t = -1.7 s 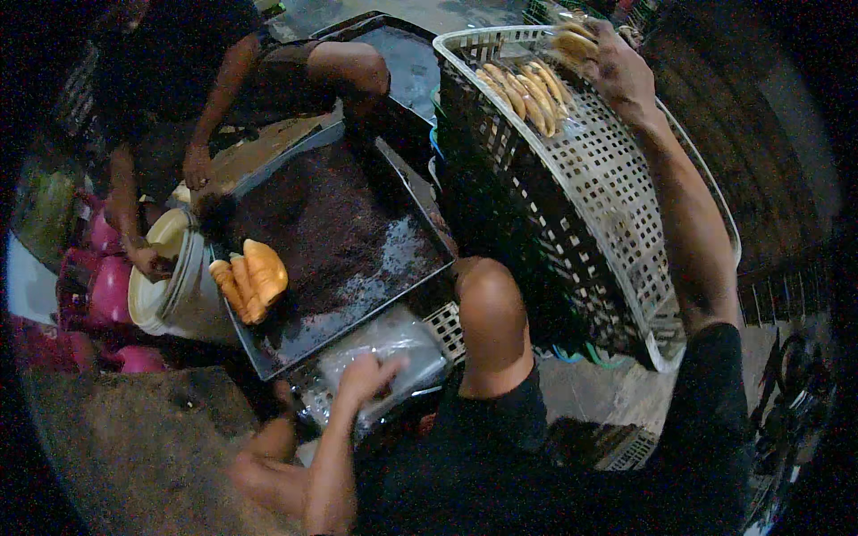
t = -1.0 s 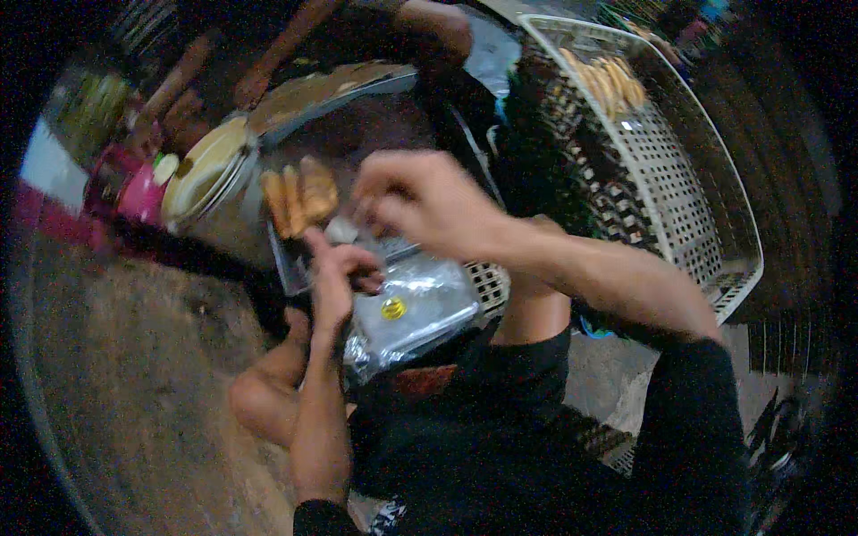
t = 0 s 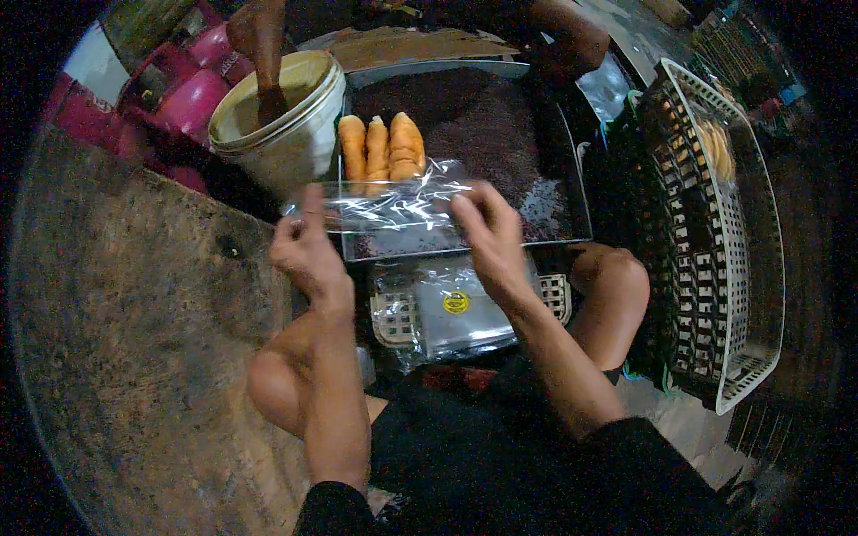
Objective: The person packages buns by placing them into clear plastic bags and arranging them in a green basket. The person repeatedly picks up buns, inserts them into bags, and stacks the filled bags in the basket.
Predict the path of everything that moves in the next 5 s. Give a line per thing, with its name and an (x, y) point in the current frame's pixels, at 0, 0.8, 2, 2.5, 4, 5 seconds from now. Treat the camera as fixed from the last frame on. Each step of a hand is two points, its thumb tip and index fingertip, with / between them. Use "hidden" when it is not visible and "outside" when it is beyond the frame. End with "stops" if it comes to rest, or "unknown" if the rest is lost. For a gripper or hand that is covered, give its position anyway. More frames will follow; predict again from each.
golden filled bun: (406, 147) (478, 183) (727, 157) hidden hidden hidden
stack of clear plastic bags: (459, 307) (459, 307) (459, 307) (469, 294) (454, 293) (482, 293)
clear plastic bag: (382, 201) (462, 176) (727, 169) hidden hidden hidden
left hand: (314, 194)/(315, 205) (354, 199)/(376, 161) (471, 331)/(440, 333) (409, 264)/(383, 256) (382, 296)/(378, 302) (477, 329)/(453, 310)
right hand: (455, 205)/(466, 192) (540, 180)/(541, 156) (736, 154)/(728, 156) (563, 155)/(550, 98) (516, 279)/(533, 273) (587, 277)/(599, 257)

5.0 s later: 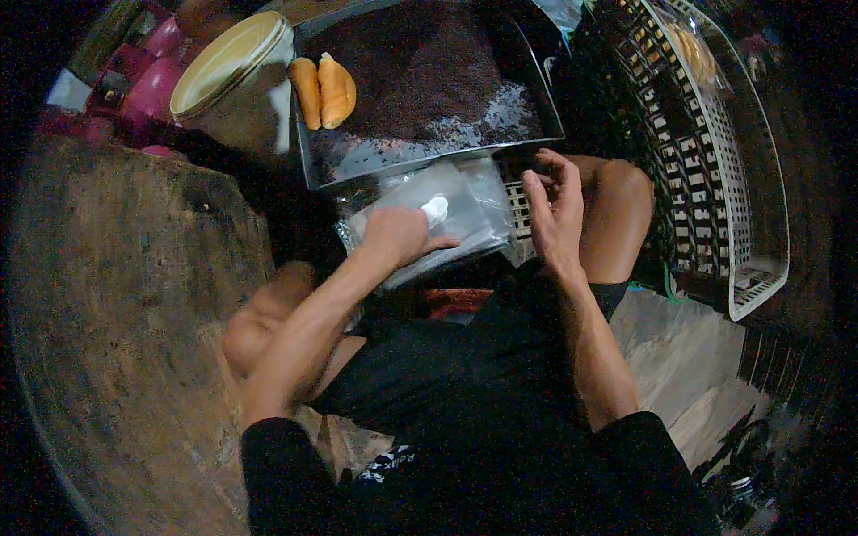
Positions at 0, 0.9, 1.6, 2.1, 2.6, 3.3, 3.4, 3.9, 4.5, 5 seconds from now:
golden filled bun: hidden (397, 15) (397, 15) (356, 52) (386, 66) outside (727, 32) (719, 37) hidden hidden
clear plastic bag: hidden (378, 119) (257, 142) (262, 140) (377, 77) outside (724, 27) (720, 41) hidden hidden
clear plastic bag: hidden hidden hidden hidden hidden hidden hidden hidden (360, 122) (216, 196)
left hand: (433, 256)/(405, 241) (302, 138)/(317, 143) (235, 189)/(246, 175) (230, 183)/(241, 170) (323, 116)/(342, 102) (458, 209)/(432, 207) (451, 240)/(417, 234) (388, 111)/(419, 135) (263, 123)/(285, 123) (218, 210)/(234, 195)
right hand: (528, 174)/(540, 153) (441, 133)/(452, 118) (361, 133)/(410, 82) (399, 30)/(404, 33) (435, 65)/(441, 40) (708, 18)/(716, 5) (725, 35)/(739, 28) (586, 21)/outside (426, 78)/(419, 98) (371, 99)/(384, 81)

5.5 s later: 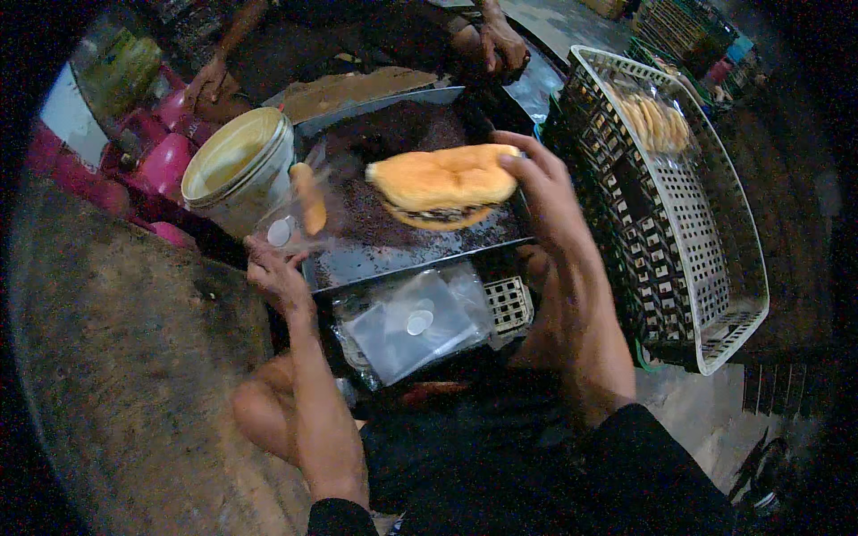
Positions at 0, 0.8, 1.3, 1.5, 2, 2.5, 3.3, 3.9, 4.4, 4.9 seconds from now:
golden filled bun: (442, 184) (452, 187) (443, 196) (400, 203) (375, 200) (661, 160) hidden hidden hidden hidden
golden filled bun: (308, 197) (308, 197) (308, 197) (308, 197) (308, 197) (308, 197) (308, 197) (346, 194) (430, 228) (379, 201)
clear plastic bag: (302, 214) (319, 218) (333, 225) (356, 197) (374, 204) (660, 160) hidden hidden hidden hidden
clear plastic bag: hidden hidden hidden hidden hidden hidden (357, 237) (239, 272) (392, 223) (380, 207)
left hand: (248, 239)/(275, 234) (233, 233)/(269, 214) (262, 236)/(276, 218) (293, 221)/(287, 190) (337, 231)/(356, 202) (450, 336)/(419, 333) (291, 239)/(313, 240) (205, 301)/(221, 273) (314, 238)/(325, 215) (347, 243)/(370, 218)
right hand: (507, 160)/(497, 139) (504, 156)/(497, 133) (498, 161)/(497, 141) (455, 182)/(456, 159) (390, 262)/(357, 222) (644, 140)/(655, 121) (411, 232)/(409, 241) (360, 204)/(378, 191) (459, 205)/(450, 170) (427, 274)/(434, 222)

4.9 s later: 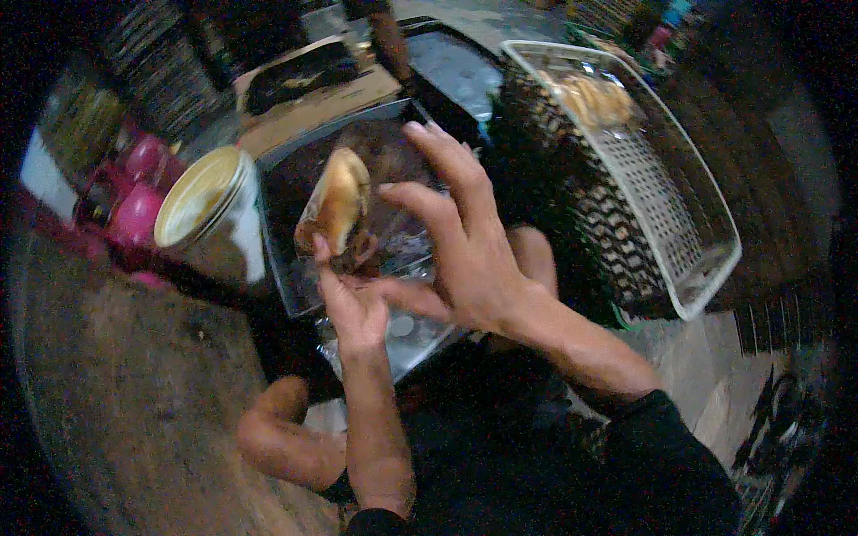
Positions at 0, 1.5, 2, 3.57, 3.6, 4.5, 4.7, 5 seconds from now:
stack of clear plastic bags: (402, 335) (376, 340) (359, 305) (377, 361) (378, 360) (302, 355) (336, 329) (315, 353)
left hand: (313, 243)/(333, 221) (358, 376)/(366, 391) (342, 362)/(390, 343) (328, 365)/(344, 351) (331, 368)/(343, 355) (263, 378)/(267, 367) (299, 350)/(304, 336) (286, 366)/(292, 361)
right hand: (383, 249)/(380, 198) (405, 323)/(419, 304) (374, 288)/(388, 262) (400, 332)/(403, 320) (402, 330)/(408, 324) (409, 285)/(415, 264) (387, 303)/(391, 289) (427, 263)/(432, 267)

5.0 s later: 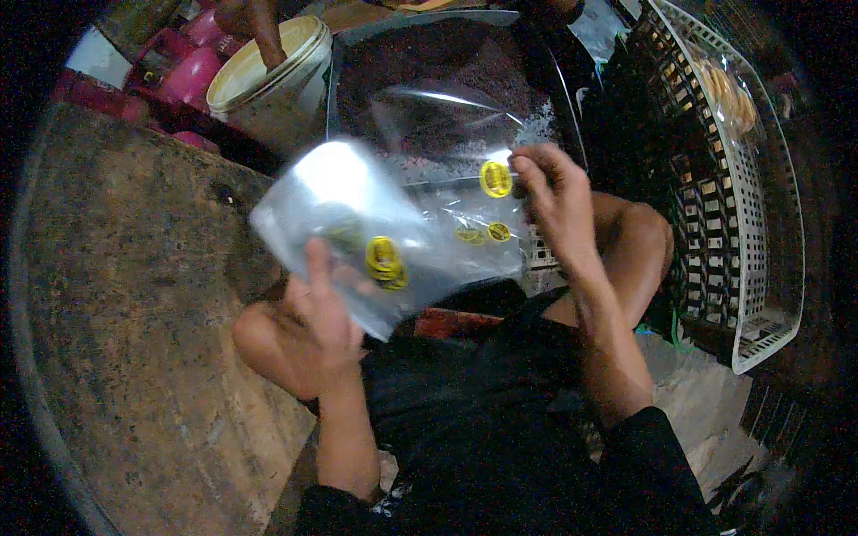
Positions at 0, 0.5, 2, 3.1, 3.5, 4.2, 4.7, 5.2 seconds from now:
golden filled bun: hidden hidden (433, 48) (423, 89) (429, 122) (747, 104) hidden hidden
stack of clear plastic bags: (351, 239) (327, 296) (449, 244) stops
clear plastic bag: (449, 141) (479, 224) (505, 134) (324, 154) (415, 129) (742, 100) hidden hidden
left hand: (314, 246)/(324, 241) (286, 304)/(295, 295) (435, 205)/(444, 209) (257, 190)/(268, 181) (337, 147)/(358, 129) (506, 246)/(467, 224) (443, 181)/(446, 213) (415, 188)/(500, 190)
right hand: (508, 171)/(511, 178) (519, 222)/(531, 208) (564, 142)/(559, 149) (462, 77)/(474, 71) (487, 117)/(490, 87) (734, 125)/(755, 89) (546, 121)/(540, 79) (491, 230)/(503, 199)

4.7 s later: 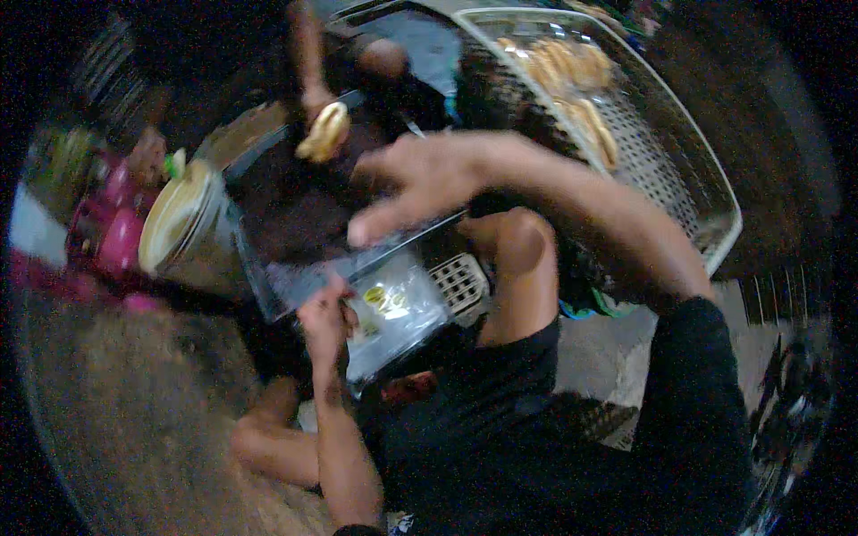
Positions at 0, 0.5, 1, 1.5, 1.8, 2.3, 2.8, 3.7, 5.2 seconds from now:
golden filled bun: (323, 131) (323, 131) (323, 131) (323, 131) (308, 176) (320, 212) (304, 232) hidden hidden
clear plastic bag: hidden (376, 295) (340, 262) (325, 272) (226, 285) (295, 227) (308, 238) hidden hidden
left hand: (341, 277)/(358, 300) (323, 291)/(386, 266) (320, 291)/(342, 284) (255, 278)/(265, 277) (208, 324)/(216, 315) (238, 281)/(258, 257) (269, 256)/(298, 234) (374, 374)/(390, 381) (382, 349)/(399, 345)
right hand: (370, 210)/(372, 164) (389, 303)/(388, 274) (405, 236)/(409, 227) (370, 240)/(373, 242) (310, 210)/(336, 183) (360, 177)/(360, 161) (345, 265)/(318, 209) (317, 56)/(316, 24) (399, 266)/(391, 257)

